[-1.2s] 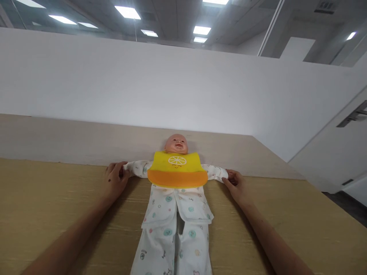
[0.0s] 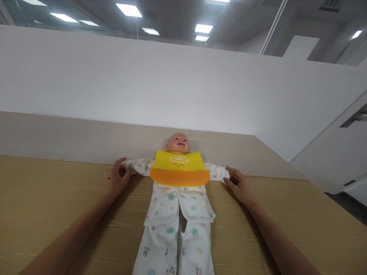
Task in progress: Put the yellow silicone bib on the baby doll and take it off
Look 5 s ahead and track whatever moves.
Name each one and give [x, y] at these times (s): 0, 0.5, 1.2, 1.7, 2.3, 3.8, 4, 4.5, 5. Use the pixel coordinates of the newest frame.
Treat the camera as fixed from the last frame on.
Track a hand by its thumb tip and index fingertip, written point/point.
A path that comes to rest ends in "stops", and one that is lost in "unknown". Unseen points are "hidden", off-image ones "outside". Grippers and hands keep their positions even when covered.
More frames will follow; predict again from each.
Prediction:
left hand: [129, 169]/[126, 159] [128, 171]/[127, 164] [146, 223]/[153, 200] [142, 218]/[157, 204] [139, 220]/[147, 216] [146, 218]/[153, 212] [141, 218]/[149, 210] [135, 217]/[146, 201] [140, 215]/[150, 200]
right hand: [225, 177]/[225, 169] [226, 177]/[228, 173] [211, 224]/[202, 205] [214, 218]/[205, 204] [214, 222]/[206, 198] [213, 225]/[201, 200] stops

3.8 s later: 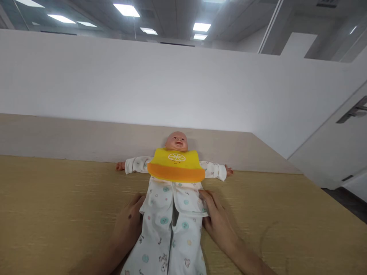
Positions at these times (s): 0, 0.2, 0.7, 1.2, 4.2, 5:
baby doll in white patterned pajamas: [174, 190] [174, 191] [173, 191] [173, 191] [173, 192] [176, 200]
left hand: [146, 210]/[153, 206] [142, 211]/[150, 203] [136, 210]/[146, 195] [141, 208]/[150, 195] [130, 205]/[142, 188] [165, 142]/[167, 145]

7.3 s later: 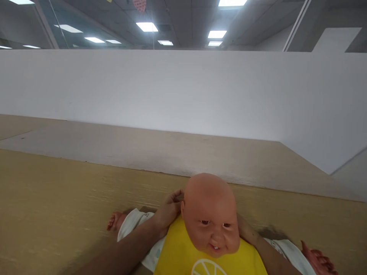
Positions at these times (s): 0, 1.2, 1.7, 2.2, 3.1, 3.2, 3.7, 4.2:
baby doll in white patterned pajamas: [210, 243] [209, 241] [208, 231] [208, 228] [206, 220] stops
yellow silicone bib: [208, 264] [209, 267] [210, 267] [209, 270] [206, 272] [205, 272] [204, 269] outside
left hand: [194, 205]/[193, 191] [199, 214]/[196, 199] [187, 202]/[195, 192] [189, 201]/[195, 194] [186, 202]/[192, 196] [186, 201]/[193, 195] [184, 189]/[183, 187] [202, 217]/[197, 200]

